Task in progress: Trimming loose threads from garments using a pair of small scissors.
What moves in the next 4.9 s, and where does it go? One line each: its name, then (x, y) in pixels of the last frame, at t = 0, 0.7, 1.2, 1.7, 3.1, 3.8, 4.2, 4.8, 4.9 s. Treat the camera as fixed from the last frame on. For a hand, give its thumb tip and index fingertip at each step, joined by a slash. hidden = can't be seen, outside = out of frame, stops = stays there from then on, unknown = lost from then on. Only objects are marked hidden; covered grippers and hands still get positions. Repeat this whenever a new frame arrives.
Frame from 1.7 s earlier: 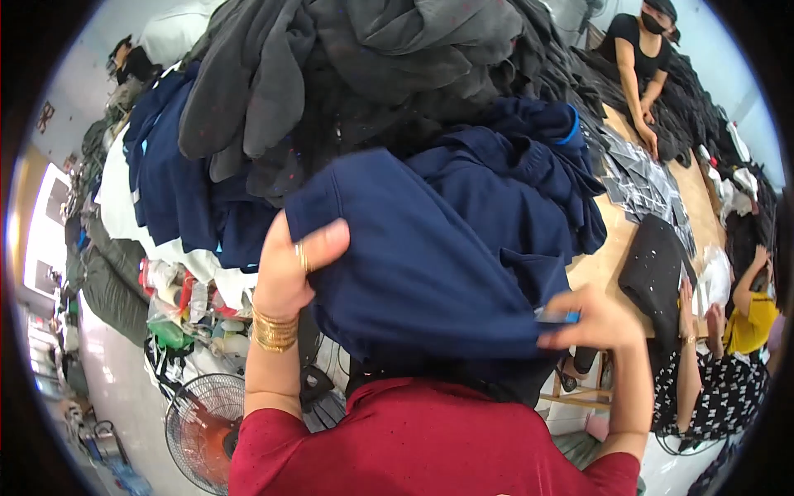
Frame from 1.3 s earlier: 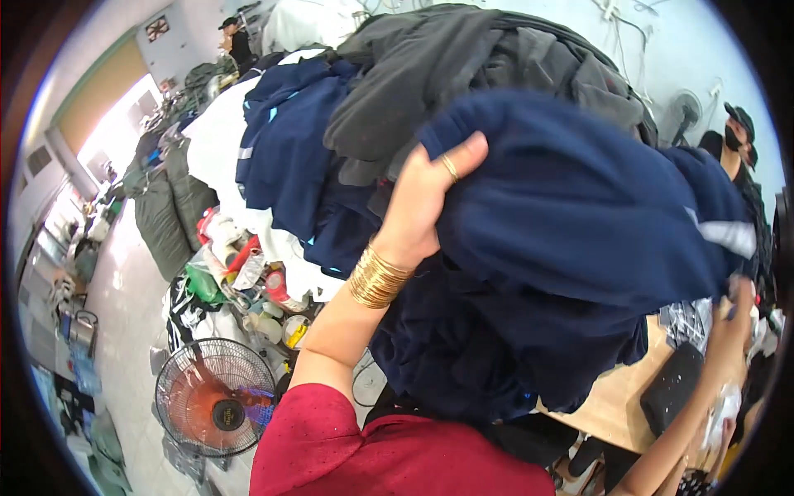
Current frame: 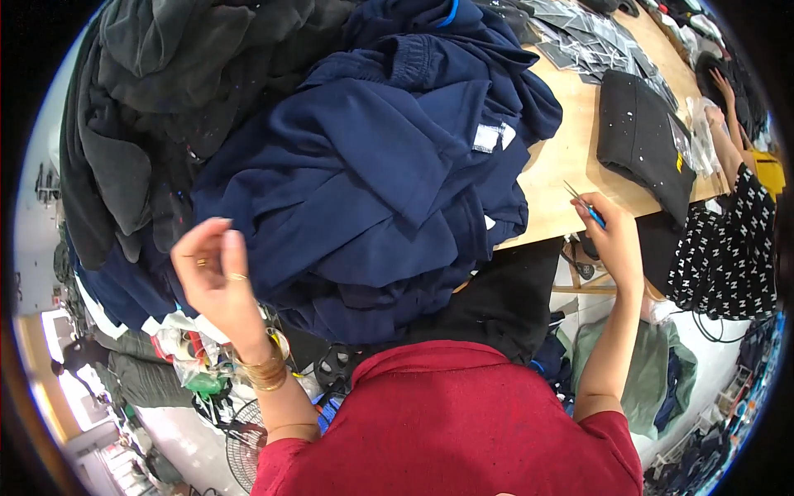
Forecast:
navy blue pants with white panels: (360, 186) (320, 183) (326, 195) (346, 179) (338, 182) (342, 184) stops
blue-handled thread snips: (588, 208) (472, 143) (434, 128) (534, 147) (480, 166) (433, 188) (436, 193) stops
left hand: (238, 232)/(221, 221) (445, 189)/(414, 147) (348, 186)/(372, 185) (356, 192)/(373, 184) (386, 202)/(397, 188) (392, 209)/(399, 191) (390, 214)/(397, 194) (386, 206)/(392, 202) (380, 200)/(388, 203)
right hand: (581, 210)/(583, 203) (440, 156)/(449, 166) (416, 143)/(405, 121) (500, 144)/(495, 140) (442, 176)/(449, 162) (418, 206)/(438, 182) (420, 210)/(445, 188) (428, 208)/(447, 183) (429, 211)/(445, 184)

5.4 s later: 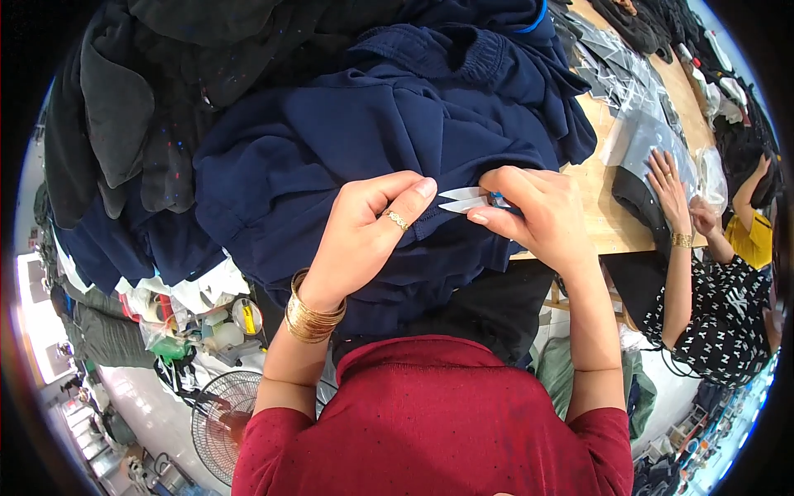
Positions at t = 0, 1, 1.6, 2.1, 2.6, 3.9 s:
navy blue pants with white panels: (366, 161) (390, 170) (384, 173) (391, 177) stops
blue-handled thread snips: (480, 200) (569, 144) (561, 209) (511, 247) (498, 246) (551, 256)
left hand: (430, 186)/(431, 202) (492, 287)/(508, 283) (434, 219)/(448, 204) (452, 242)/(459, 221) (451, 244)/(457, 225) (423, 230)/(444, 221)
right hand: (470, 219)/(493, 193) (552, 138)/(544, 146) (545, 203)/(539, 205) (491, 263)/(514, 233) (476, 259)/(505, 237) (504, 248)/(511, 233)

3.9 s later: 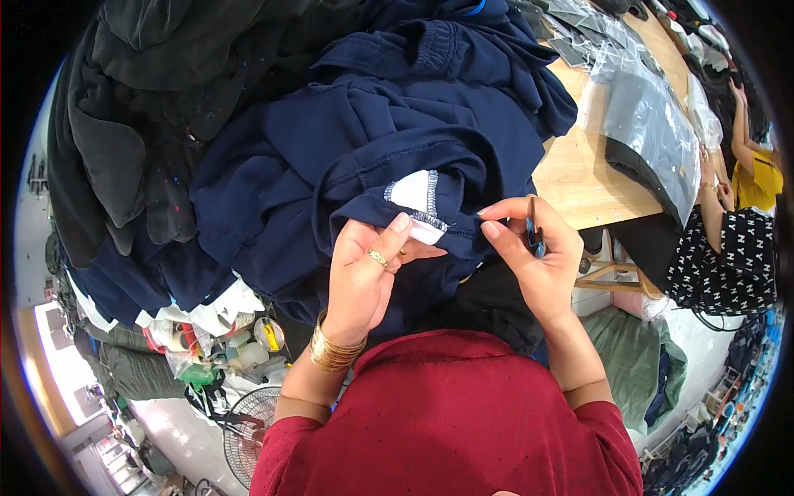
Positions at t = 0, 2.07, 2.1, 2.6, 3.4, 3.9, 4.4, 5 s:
navy blue pants with white panels: (362, 180) (368, 177) (368, 177) (363, 176) (453, 148) (438, 164) (440, 133) (429, 140)
blue-handled thread snips: (535, 231) (503, 238) (504, 238) (497, 236) (480, 215) (524, 196) (531, 213) (528, 211)
left hand: (399, 223)/(420, 211) (454, 229)/(432, 195) (454, 228)/(432, 196) (449, 227)/(425, 191) (353, 150)/(358, 146) (377, 154)/(367, 123) (401, 157)/(378, 114) (388, 165)/(362, 125)
right hand: (486, 229)/(490, 213) (480, 247)/(512, 232) (480, 247)/(511, 232) (474, 244)/(505, 234) (469, 233)/(491, 210) (526, 201)/(533, 190) (529, 212)/(532, 201) (528, 210)/(530, 198)

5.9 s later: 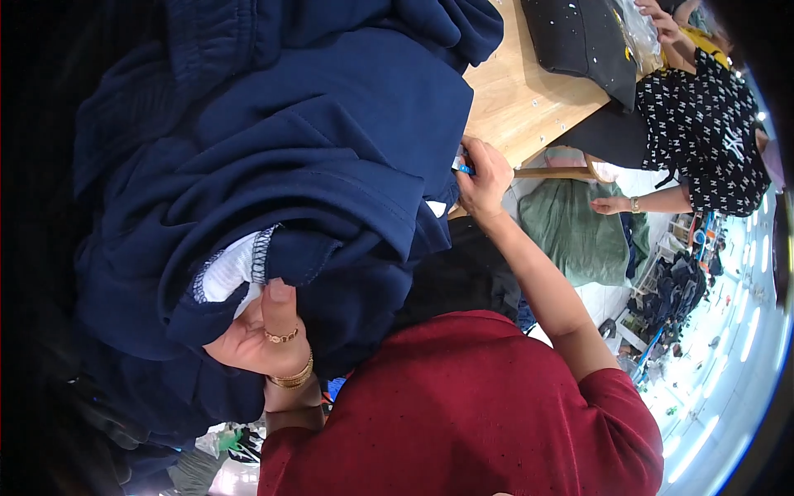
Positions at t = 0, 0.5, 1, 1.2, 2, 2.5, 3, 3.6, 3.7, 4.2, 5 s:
navy blue pants with white panels: (279, 186) (265, 194) (282, 219) (276, 211) (285, 208) (289, 223) (266, 252) (227, 333) (221, 333) (200, 328) (233, 356)
blue-handled thread snips: (463, 165) (460, 156) (455, 166) (458, 164) (454, 143) (453, 135) (446, 126) (443, 306) (438, 304) (427, 319) (439, 323)
left hand: (271, 280)/(216, 258) (262, 269)/(217, 263) (289, 275)/(238, 266) (283, 271)/(234, 263) (300, 237)/(263, 214) (313, 229)/(281, 204) (314, 249)/(273, 210) (358, 330)/(300, 285) (350, 326)/(294, 282) (348, 343)/(300, 290) (370, 353)/(315, 310)
right hand: (457, 157)/(455, 141) (456, 149)/(455, 134) (453, 161)/(450, 146) (456, 159)/(453, 142) (453, 143)/(453, 130) (453, 135)/(456, 123) (453, 134)/(455, 116) (417, 333)/(432, 282) (408, 326)/(424, 285) (397, 336)/(421, 303) (417, 342)/(441, 309)

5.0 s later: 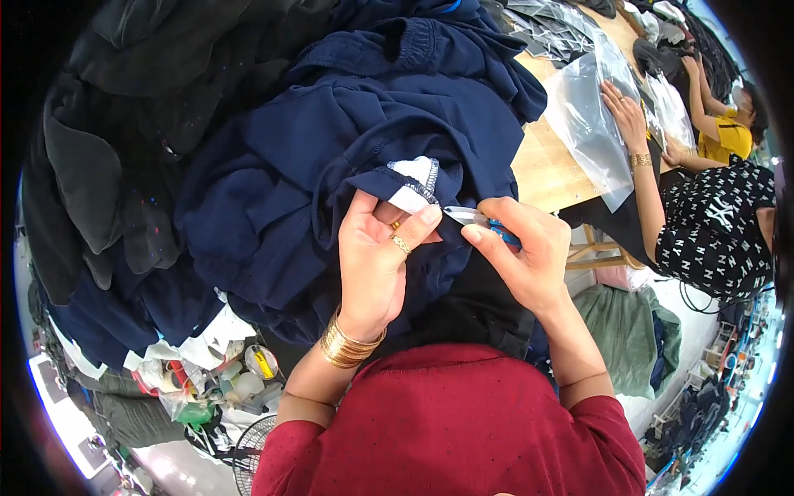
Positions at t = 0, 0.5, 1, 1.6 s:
blue-handled thread snips: (481, 222) (483, 222) (507, 199) (474, 199)
left hand: (432, 212)/(411, 171) (432, 215)/(415, 175) (425, 204)/(412, 170) (387, 220)/(362, 179)
right hand: (463, 230)/(485, 216) (462, 231)/(484, 213) (484, 213)/(490, 191) (445, 199)/(468, 153)

